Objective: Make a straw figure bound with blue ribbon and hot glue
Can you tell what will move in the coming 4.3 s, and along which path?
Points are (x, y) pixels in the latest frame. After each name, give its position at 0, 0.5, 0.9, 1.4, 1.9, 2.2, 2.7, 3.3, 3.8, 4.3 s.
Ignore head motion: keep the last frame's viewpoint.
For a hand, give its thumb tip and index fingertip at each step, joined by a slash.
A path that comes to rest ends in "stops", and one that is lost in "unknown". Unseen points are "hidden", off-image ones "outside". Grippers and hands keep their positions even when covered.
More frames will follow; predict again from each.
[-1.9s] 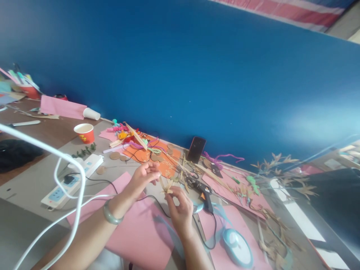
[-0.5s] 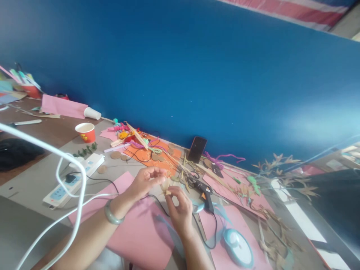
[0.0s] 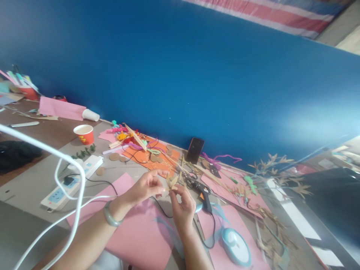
small straw figure: (172, 183) (171, 183) (171, 184) (175, 184) (177, 182) (177, 181) (179, 179) (189, 181) (174, 181) (171, 182)
left hand: (165, 189)/(167, 174) (165, 189)/(164, 180) (165, 198)/(171, 197) (163, 190)/(168, 185) (162, 185)/(164, 176) (165, 187)/(169, 180) (170, 192)/(167, 195) (164, 180)/(160, 182) (169, 190)/(170, 186) (168, 187)/(167, 185)
right hand: (172, 190)/(172, 190) (174, 190)/(172, 190) (174, 191)/(171, 191) (176, 190)/(175, 190) (175, 188)/(176, 189) (175, 187)/(175, 188) (177, 186)/(178, 187) (186, 185)/(188, 185) (175, 190)/(175, 186) (172, 192)/(171, 186)

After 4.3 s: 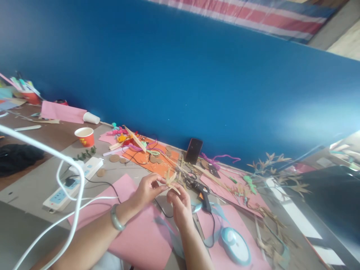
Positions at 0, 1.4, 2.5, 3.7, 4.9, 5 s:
small straw figure: (170, 181) (168, 177) (167, 177) (165, 176) (161, 173) (163, 170)
left hand: (167, 187)/(166, 185) (165, 185)/(163, 187) (166, 183)/(165, 186) (165, 183)/(163, 186) (161, 178)/(161, 180) (162, 177)/(162, 178)
right hand: (171, 192)/(170, 186) (169, 191)/(167, 185) (171, 190)/(171, 188) (171, 193)/(165, 197) (216, 250)/(216, 233) (185, 248)/(187, 233)

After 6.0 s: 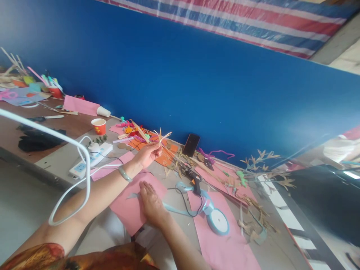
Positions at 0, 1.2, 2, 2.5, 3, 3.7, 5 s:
small straw figure: (161, 140) (184, 130) (168, 151) (168, 151) (169, 153) (167, 152) (171, 159)
light blue ribbon strip: (172, 209) (195, 151) (180, 197) (178, 188) (174, 159) (175, 162) (171, 164)
left hand: (159, 144)/(159, 146) (183, 133)/(182, 137) (168, 156)/(167, 159) (168, 155)/(167, 158) (167, 157)/(167, 161) (165, 155)/(164, 159) (169, 162)/(168, 165)
right hand: (144, 201)/(140, 185) (184, 168)/(184, 167) (177, 175)/(181, 178) (173, 163)/(176, 165) (176, 159)/(176, 163) (177, 163)/(178, 165) (173, 170)/(170, 169)

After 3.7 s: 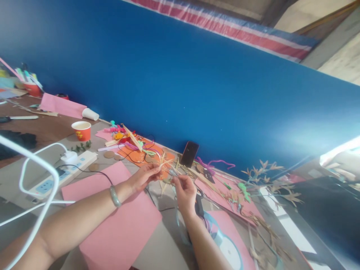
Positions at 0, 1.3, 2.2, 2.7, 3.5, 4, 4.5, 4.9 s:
small straw figure: (163, 164) (168, 173) (152, 162) (154, 163) (164, 167) (168, 172) stops
light blue ribbon strip: (174, 178) (169, 183) (160, 184) (159, 184) (166, 182) (172, 202) stops
left hand: (160, 168)/(159, 172) (165, 177)/(165, 181) (151, 171)/(148, 175) (153, 170)/(150, 173) (163, 174)/(162, 177) (166, 179)/(163, 184) (165, 178)/(165, 177) (164, 176)/(162, 179)
right hand: (175, 178)/(177, 180) (170, 186)/(167, 186) (165, 189)/(165, 195) (166, 188)/(163, 186) (171, 181)/(169, 181) (170, 177)/(170, 183) (172, 178)/(173, 186) (171, 178)/(169, 178)

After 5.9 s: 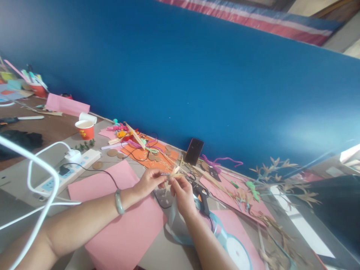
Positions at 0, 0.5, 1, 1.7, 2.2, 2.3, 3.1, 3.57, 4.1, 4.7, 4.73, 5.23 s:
small straw figure: (174, 173) (174, 173) (173, 172) (170, 170) (171, 170) (171, 169) (166, 165) stops
light blue ribbon strip: (173, 205) (173, 207) (174, 207) (174, 207) (174, 207) (173, 207) (173, 203) (172, 189) (169, 193) (186, 203) (186, 203) (174, 196)
black hot glue gun: (201, 194) (201, 194) (201, 194) (201, 194) (201, 194) (201, 194) (199, 192) (202, 192) (230, 192) (301, 225) (307, 228) (272, 205)
left hand: (169, 177)/(168, 180) (170, 179)/(168, 181) (170, 178)/(168, 183) (168, 176)/(167, 180) (168, 177)/(167, 180) (168, 176)/(167, 179) (163, 170)/(162, 172) stops
right hand: (171, 177)/(172, 182) (171, 176)/(172, 182) (172, 176)/(173, 179) (171, 177)/(172, 179) (171, 177)/(171, 181) (170, 177)/(171, 181) (206, 196)/(210, 205) (200, 197)/(205, 203) (223, 195)/(225, 194) unknown

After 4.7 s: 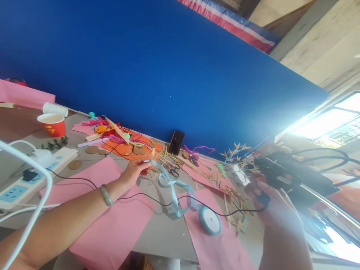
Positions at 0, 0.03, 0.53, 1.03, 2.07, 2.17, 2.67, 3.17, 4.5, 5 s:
light blue ribbon strip: (172, 187) (172, 188) (162, 183) (166, 187) (173, 186) (167, 185) (160, 182) stops
black hot glue gun: (253, 187) (256, 188) (237, 176) (231, 181) (237, 158) (228, 164) (179, 176) (173, 179) hidden hidden

